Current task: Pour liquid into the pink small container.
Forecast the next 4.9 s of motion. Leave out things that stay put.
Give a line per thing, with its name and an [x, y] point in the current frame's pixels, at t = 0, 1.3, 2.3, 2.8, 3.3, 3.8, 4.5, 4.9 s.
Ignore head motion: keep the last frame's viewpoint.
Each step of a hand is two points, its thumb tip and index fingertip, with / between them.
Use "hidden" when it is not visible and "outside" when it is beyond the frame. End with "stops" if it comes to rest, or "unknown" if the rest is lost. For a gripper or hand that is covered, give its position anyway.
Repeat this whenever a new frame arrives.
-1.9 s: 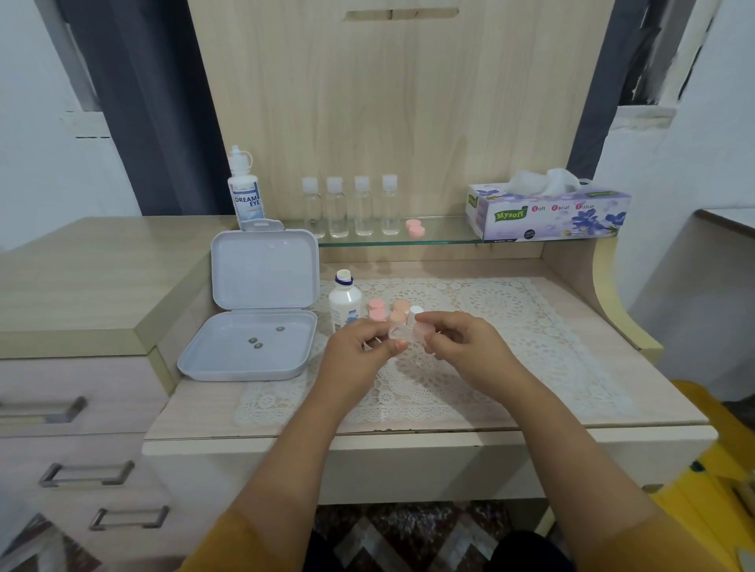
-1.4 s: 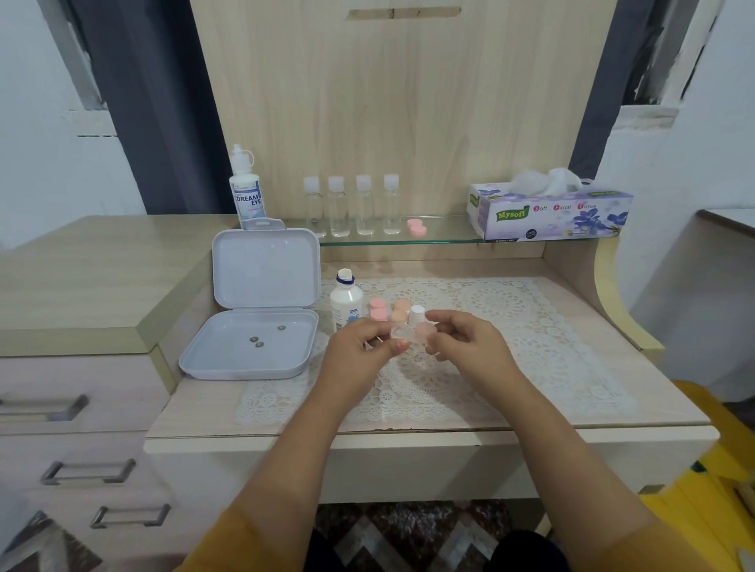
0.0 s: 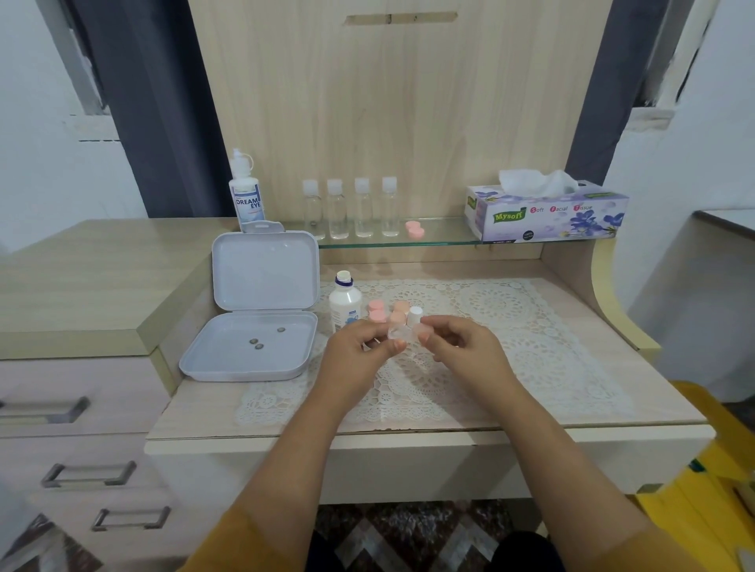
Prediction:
clear contact lens case with pale pink top: [412, 334] [412, 337] [412, 340] [414, 338] [452, 326] [456, 328] [452, 331] [450, 332]
pale pink lens case cap: hidden hidden hidden hidden [427, 338] [427, 337] [414, 322] [434, 325]
left hand: [405, 339]/[409, 327] [409, 343]/[411, 335] [409, 347]/[410, 337] [409, 346]/[406, 326] [405, 352]/[401, 354] [419, 341]/[421, 323] [417, 317]/[418, 313] [440, 321]/[442, 312]
right hand: [420, 332]/[418, 319] [420, 332]/[419, 327] [418, 334]/[422, 335] [421, 335]/[421, 326] [450, 321]/[453, 311] [455, 325]/[457, 314] [452, 325]/[455, 317] [453, 327]/[454, 320]

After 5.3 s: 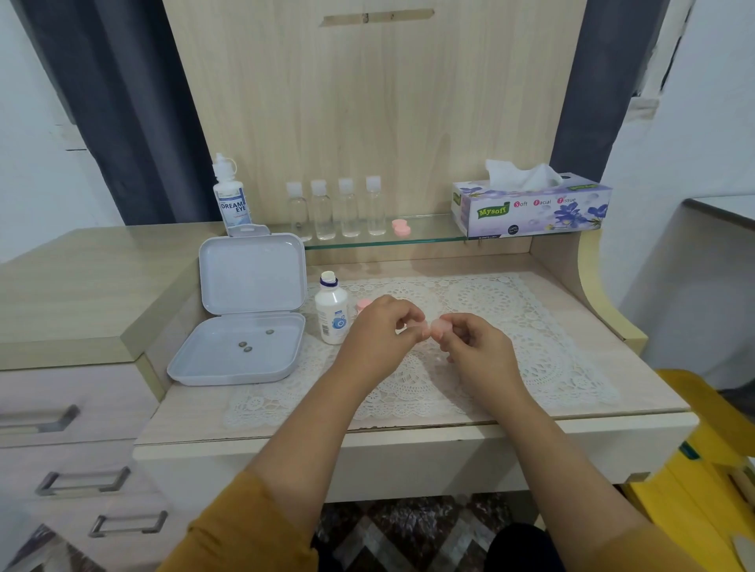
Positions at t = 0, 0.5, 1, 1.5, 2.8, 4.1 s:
left hand: [430, 324]/[426, 317] [428, 326]/[429, 323] [428, 334]/[426, 326] [420, 333]/[424, 320] [422, 330]/[418, 314] [417, 334]/[415, 326]

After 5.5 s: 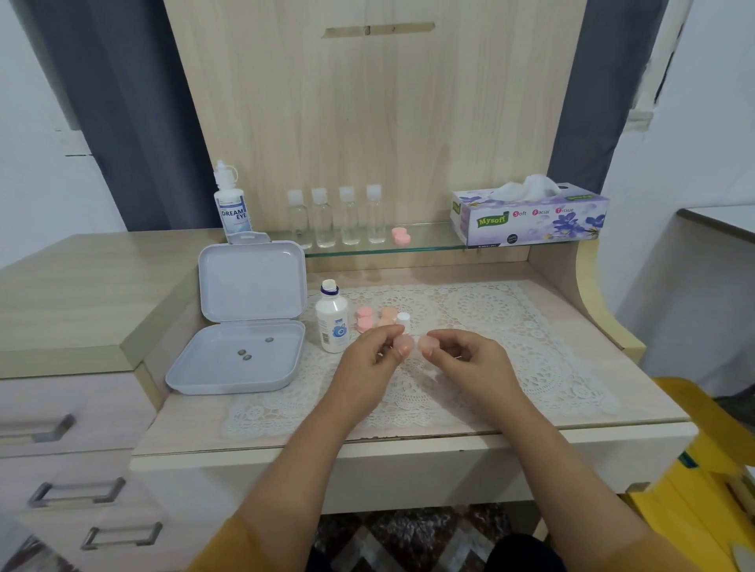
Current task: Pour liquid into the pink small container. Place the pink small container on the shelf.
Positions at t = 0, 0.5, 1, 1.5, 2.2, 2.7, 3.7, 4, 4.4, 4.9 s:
clear contact lens case with pale pink top: [416, 346] [422, 336] [431, 269] [429, 240] [422, 235] [421, 234] stops
pale pink lens case cap: [403, 343] [410, 334] [423, 267] [425, 237] [420, 232] stops
white bottle cap: [403, 320] [403, 320] [403, 320] [403, 320] [403, 320] [403, 320] [403, 320] [403, 320] [402, 319] [328, 274]
left hand: [407, 341]/[406, 324] [388, 337]/[392, 344] [385, 338]/[391, 344] [387, 338]/[392, 345] [389, 338]/[393, 344] [387, 338]/[392, 344] [386, 335]/[385, 347] [356, 318]/[357, 348] [345, 325]/[307, 304] [347, 328]/[328, 304]
right hand: [423, 346]/[424, 336] [429, 336]/[429, 331] [439, 269]/[443, 268] [430, 237]/[436, 243] [417, 240]/[428, 244] [428, 235]/[431, 241] [425, 244]/[423, 249] [414, 316]/[403, 297] [401, 317]/[401, 309] [331, 269]/[323, 260]

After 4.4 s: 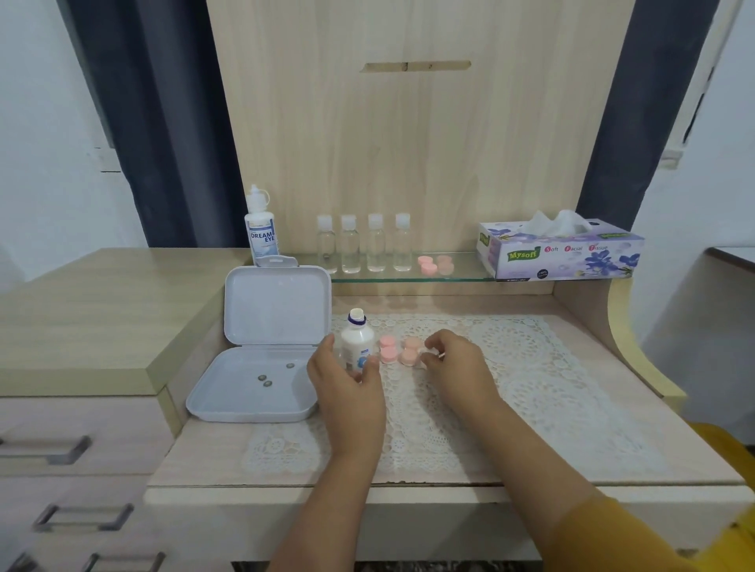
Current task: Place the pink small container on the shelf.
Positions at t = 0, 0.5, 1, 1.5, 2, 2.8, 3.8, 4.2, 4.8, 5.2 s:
white bottle cap: [428, 353] [359, 305] [358, 309] stops
white contact lens case: [409, 355] [409, 355] [409, 355] [409, 355] [409, 355] [409, 355] [421, 377] [423, 390] stops
peach lens case cap: [412, 342] [412, 342] [412, 342] [412, 342] [412, 342] [412, 342] [430, 376] [435, 388] stops
peach lens case cap: [408, 355] [408, 355] [408, 355] [408, 355] [408, 355] [408, 355] [414, 370] [413, 383] stops
left hand: [372, 356]/[333, 332] [373, 359]/[354, 333] [365, 356]/[352, 335] [367, 354]/[353, 335] [368, 355]/[350, 334] [357, 370]/[330, 338] [397, 377]/[408, 362] [416, 385]/[410, 353] [421, 388]/[415, 384] [417, 389]/[414, 388]
right hand: [427, 350]/[426, 341] [361, 298]/[353, 289] [360, 310]/[348, 294] [358, 317]/[354, 288] [383, 326]/[377, 271] [430, 361]/[431, 338] [428, 378]/[424, 367] [423, 387]/[426, 377] [422, 393]/[430, 387] [430, 392]/[423, 367]

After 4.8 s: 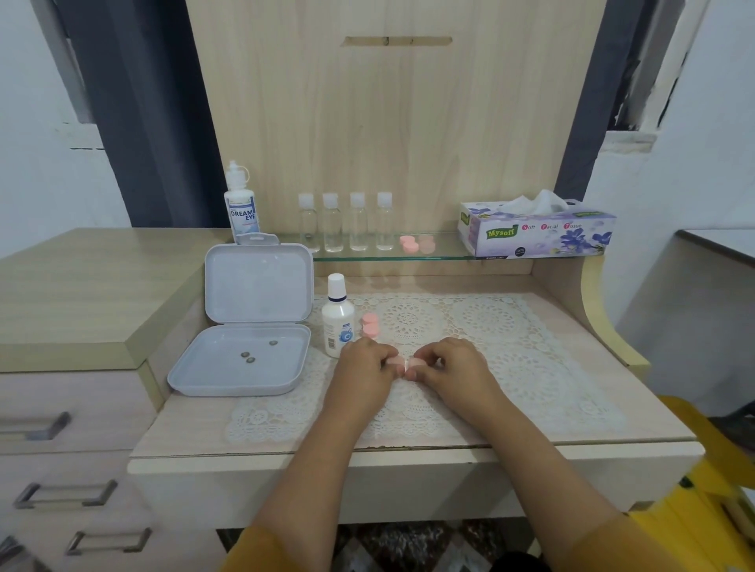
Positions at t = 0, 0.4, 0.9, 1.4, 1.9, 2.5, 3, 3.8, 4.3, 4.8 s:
peach lens case cap: [415, 364] [418, 363] [417, 363] [416, 363] [430, 355] hidden hidden hidden hidden hidden
left hand: [401, 361]/[396, 358] [397, 361]/[394, 362] [399, 360]/[396, 359] [397, 360]/[396, 357] [399, 360]/[397, 357] [399, 359]/[399, 361] [402, 362]/[398, 361] [403, 362]/[387, 371] [382, 363]/[394, 354] [401, 361]/[388, 350]
right hand: [403, 365]/[410, 360] [410, 364]/[404, 342] [407, 364]/[418, 328] [419, 365]/[412, 336] [429, 348]/[425, 334] [405, 361]/[408, 349] stops

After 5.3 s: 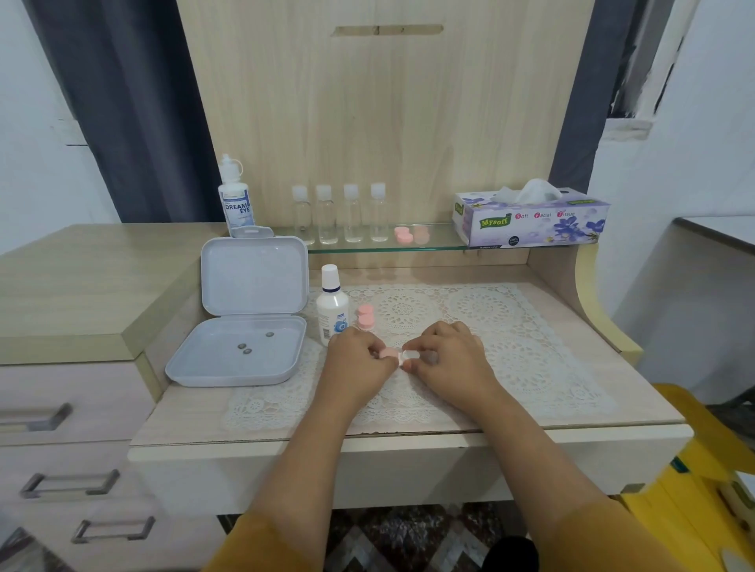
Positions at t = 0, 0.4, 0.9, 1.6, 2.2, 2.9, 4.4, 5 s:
white contact lens case: [400, 357] [402, 359] [404, 356] [404, 356] [399, 355] [401, 353] [274, 330] [269, 337]
peach lens case cap: [388, 353] [388, 346] [384, 334] [402, 334] [398, 338] [398, 338] hidden hidden
left hand: [391, 352]/[387, 353] [400, 343]/[381, 350] [385, 329]/[385, 333] [388, 331]/[394, 326] [373, 343]/[388, 323] [393, 368]/[396, 352] [268, 338]/[262, 331] [247, 352]/[255, 338]
right hand: [401, 351]/[399, 340] [403, 353]/[401, 340] [446, 340]/[428, 314] [444, 343]/[424, 316] [411, 345]/[411, 335] [400, 351]/[406, 345] [396, 333]/[392, 336] [388, 340]/[380, 347]

